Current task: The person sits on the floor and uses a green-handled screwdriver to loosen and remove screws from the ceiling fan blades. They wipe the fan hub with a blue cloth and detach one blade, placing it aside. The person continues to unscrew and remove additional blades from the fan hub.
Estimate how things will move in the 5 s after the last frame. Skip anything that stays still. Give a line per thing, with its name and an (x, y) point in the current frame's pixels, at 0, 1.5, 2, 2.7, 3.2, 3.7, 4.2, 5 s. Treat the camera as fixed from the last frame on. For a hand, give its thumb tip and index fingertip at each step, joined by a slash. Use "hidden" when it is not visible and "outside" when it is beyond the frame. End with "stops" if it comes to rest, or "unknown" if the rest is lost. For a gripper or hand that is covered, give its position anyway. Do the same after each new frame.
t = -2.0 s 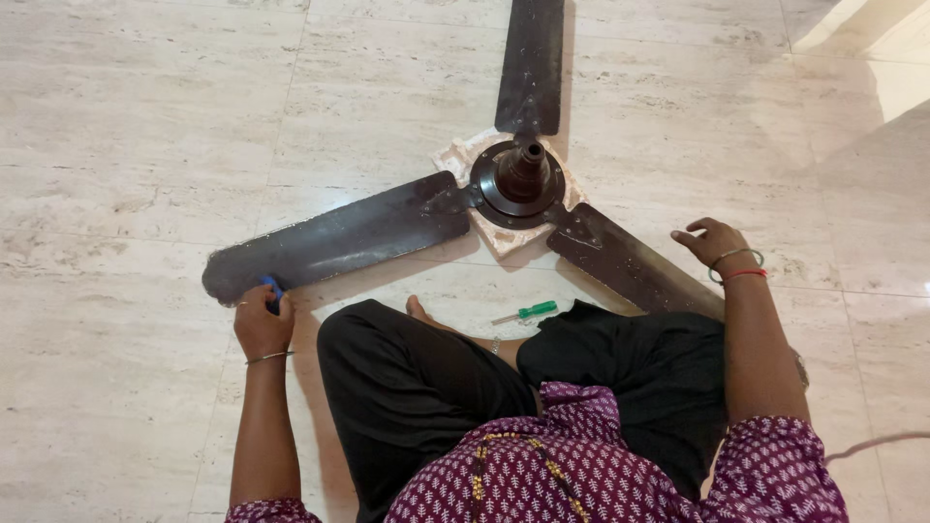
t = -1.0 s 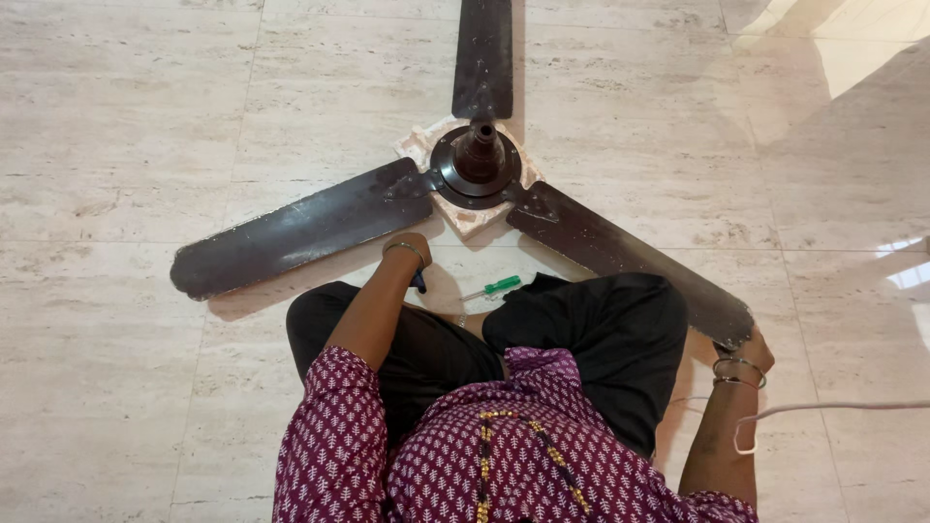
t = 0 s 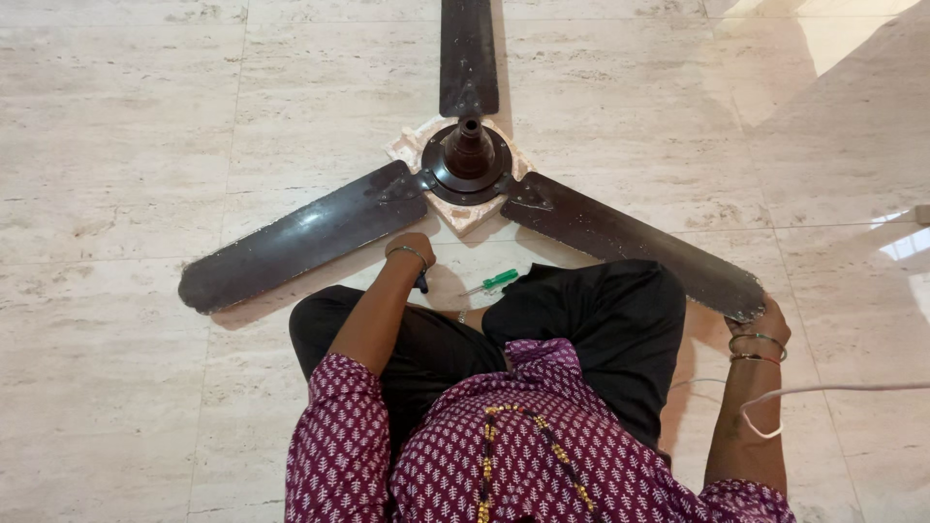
blue checked cloth: (421, 282) (448, 267) (448, 266) (451, 265) (453, 265) (453, 259) (279, 249) (240, 378)
left hand: (429, 253)/(421, 250) (453, 231)/(442, 234) (451, 228)/(440, 232) (448, 227)/(439, 232) (452, 229)/(442, 234) (460, 229)/(449, 225) (273, 219)/(250, 212) (220, 337)/(198, 357)
right hand: (769, 286)/(756, 281) (763, 303)/(752, 298) (730, 321)/(727, 317) (719, 341)/(712, 349) (730, 322)/(721, 329) (730, 278)/(768, 278) (652, 260)/(632, 241) (613, 225)/(619, 188)

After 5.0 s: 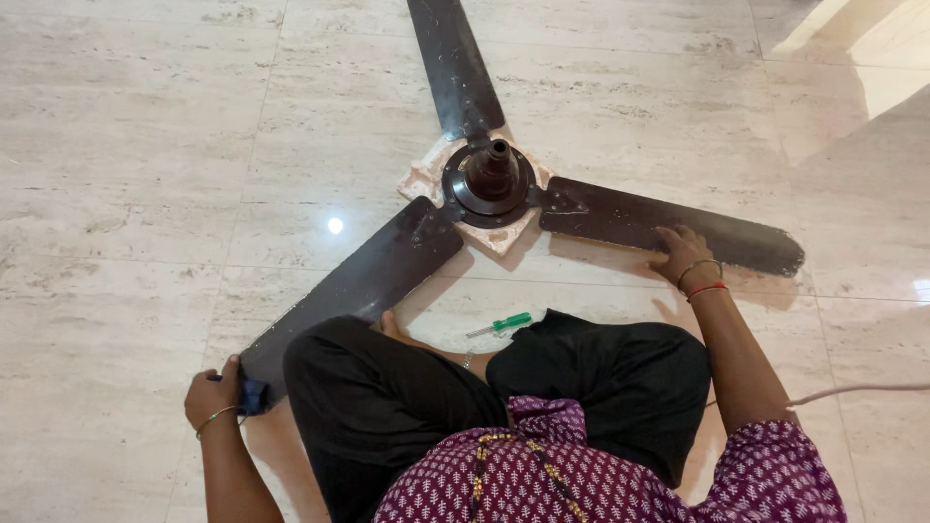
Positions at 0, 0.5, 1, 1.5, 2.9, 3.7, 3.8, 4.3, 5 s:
dark brown three-blade ceiling fan: (488, 183) (492, 173) (495, 185) (507, 207) (544, 291) (606, 276) (606, 264) (598, 224) (587, 198)
blue checked cloth: (253, 395) (203, 363) (158, 382) (257, 519) outside outside outside outside (635, 508)
left hand: (237, 352)/(213, 371) (198, 329)/(184, 345) (152, 334)/(154, 334) (263, 454)/(259, 453) outside outside outside outside/(679, 522) (716, 520)/(702, 494)
right hand: (645, 267)/(654, 230) (505, 338)/(494, 299) (450, 356)/(444, 323) (450, 365)/(436, 350) (655, 415)/(590, 382) (871, 504)/(759, 431) (882, 506)/(769, 430) (873, 498)/(761, 416) (851, 472)/(790, 407)

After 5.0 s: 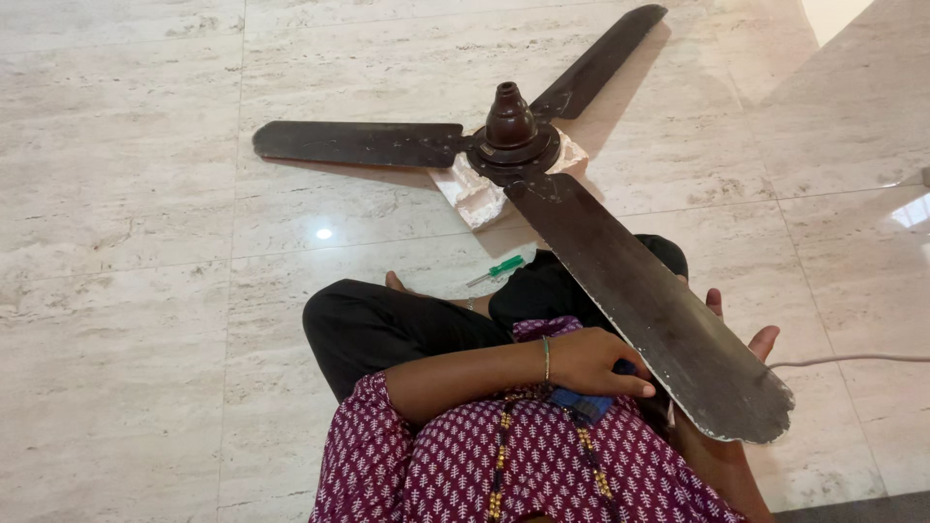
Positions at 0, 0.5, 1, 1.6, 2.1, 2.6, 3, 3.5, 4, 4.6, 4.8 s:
dark brown three-blade ceiling fan: (513, 145) (518, 147) (515, 148) (509, 148) (501, 152) (477, 160) (470, 158) (471, 159) (473, 155) (452, 161) (444, 162)
blue checked cloth: (583, 402) (519, 333) (478, 260) (479, 251) (463, 251) (443, 262) (454, 263) (456, 259) (453, 261) (447, 264) (444, 267)
white foam packing block: (490, 187) (490, 187) (505, 192) (499, 194) (486, 195) (463, 206) (469, 203) (470, 202) (468, 203) (452, 202) (447, 204)
left hand: (646, 394)/(642, 382) (564, 303)/(557, 301) (491, 225)/(475, 221) (491, 214)/(472, 213) (476, 216)/(458, 213) (453, 226)/(435, 224) (463, 226)/(445, 226) (465, 224)/(448, 222) (467, 227)/(449, 223) (458, 228)/(441, 225) (452, 231)/(435, 228)
right hand: (771, 342)/(718, 300) (780, 305)/(761, 278) (807, 302)/(787, 262) (806, 283)/(782, 249) (775, 293)/(751, 258) (743, 290)/(706, 256) (764, 253)/(719, 228) (758, 258)/(716, 227) (794, 305)/(812, 286) (728, 276)/(737, 261) (720, 274)/(727, 260)

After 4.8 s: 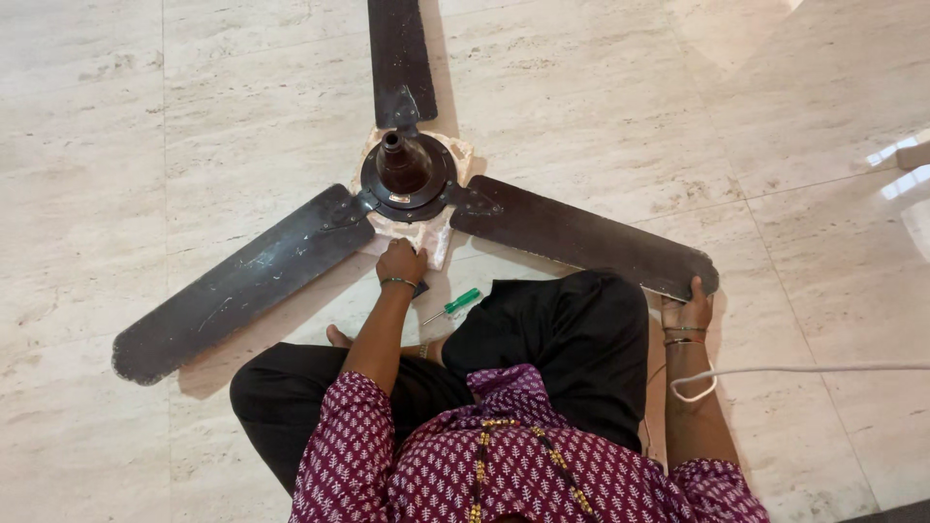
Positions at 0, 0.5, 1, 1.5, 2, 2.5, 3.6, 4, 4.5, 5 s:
dark brown three-blade ceiling fan: (408, 177) (401, 181) (403, 195) (397, 204) stops
blue checked cloth: (420, 289) (419, 291) (425, 304) (432, 300) (418, 278) (372, 255) (312, 232) (315, 252) (312, 233) (332, 220)
white foam packing block: (416, 224) (412, 227) (416, 241) (410, 248) stops
left hand: (424, 252)/(406, 250) (419, 255)/(403, 255) (423, 269)/(411, 272) (424, 268)/(422, 265) (409, 247)/(406, 238) (349, 239)/(317, 222) (291, 264)/(288, 254) (210, 279)/(219, 275) (224, 277)/(230, 271) (235, 274)/(240, 268)
right hand: (697, 272)/(703, 255) (690, 262)/(691, 246) (693, 258)/(696, 251) (687, 234)/(715, 219) (468, 291)/(459, 274) (467, 307)/(456, 288) (340, 294)/(324, 252) (323, 308)/(309, 270) (307, 257)/(321, 221) (318, 252)/(333, 215)

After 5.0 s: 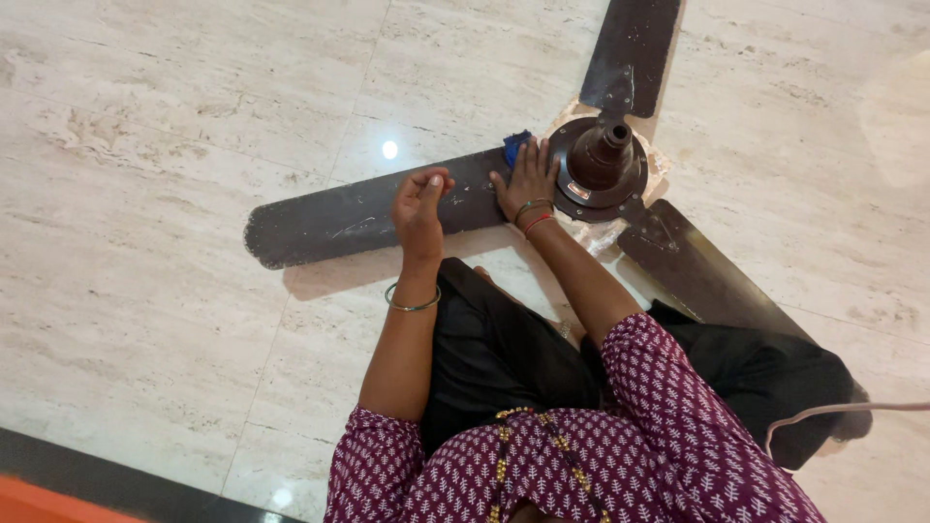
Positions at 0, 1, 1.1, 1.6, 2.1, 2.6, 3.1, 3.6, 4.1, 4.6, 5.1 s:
blue checked cloth: (517, 147) (468, 158) (462, 158) (469, 176) (496, 168) (319, 212) (321, 243) (488, 191) (548, 143) (575, 147) (568, 156)
left hand: (436, 178)/(442, 173) (468, 171)/(471, 165) (476, 175)/(476, 169) (494, 211)/(477, 161) (507, 206)/(504, 158) (350, 234)/(325, 196) (362, 262)/(320, 227) (481, 241)/(499, 196) (524, 128)/(539, 113) (536, 132)/(547, 121) (535, 144)/(543, 134)
right hand: (488, 174)/(520, 140) (453, 209)/(461, 167) (464, 211)/(475, 170) (518, 257)/(527, 227) (512, 268)/(518, 238) (519, 266)/(522, 241) (519, 269)/(523, 243) (516, 272)/(525, 242) (534, 251)/(539, 220) (530, 276)/(497, 266) (508, 316)/(491, 274)

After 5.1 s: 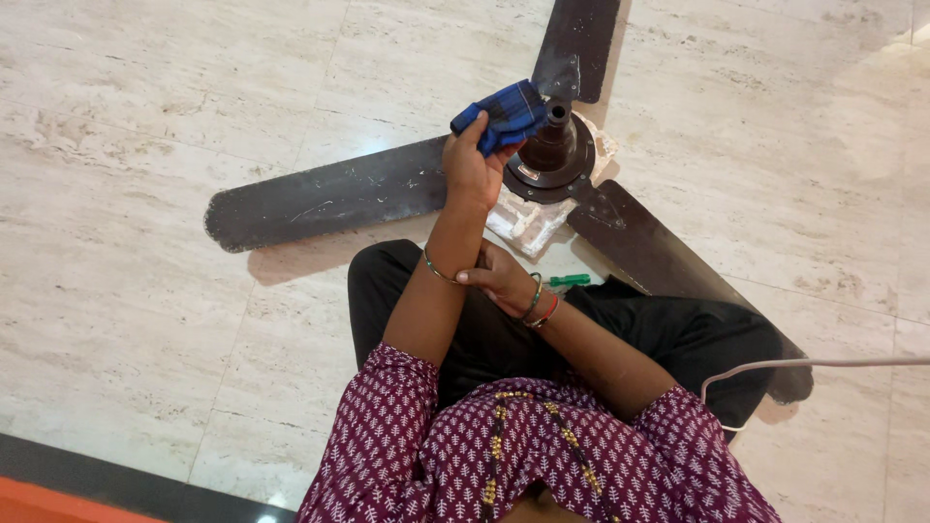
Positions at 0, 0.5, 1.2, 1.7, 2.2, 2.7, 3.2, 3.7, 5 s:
blue checked cloth: (503, 116) (520, 126) (549, 164) (521, 240) (518, 257) (504, 230) stops
green-handled screwdriver: (561, 280) (561, 280) (559, 272) (559, 268) (562, 236) (611, 166) (606, 160) (600, 157) (591, 159)
left hand: (481, 114)/(489, 106) (496, 122)/(501, 115) (533, 149)/(531, 140) (516, 218)/(514, 213) (530, 222)/(533, 213) (571, 222)/(567, 193) (579, 225)/(571, 176) (581, 228)/(573, 179) (582, 188)/(576, 169)
right hand: (459, 274)/(445, 238) (464, 255)/(460, 241) (516, 297)/(516, 256) (574, 268)/(574, 251) (568, 243)/(574, 233) (608, 164)/(614, 162) (597, 159)/(606, 157) (586, 160)/(602, 150) (579, 166)/(593, 154)

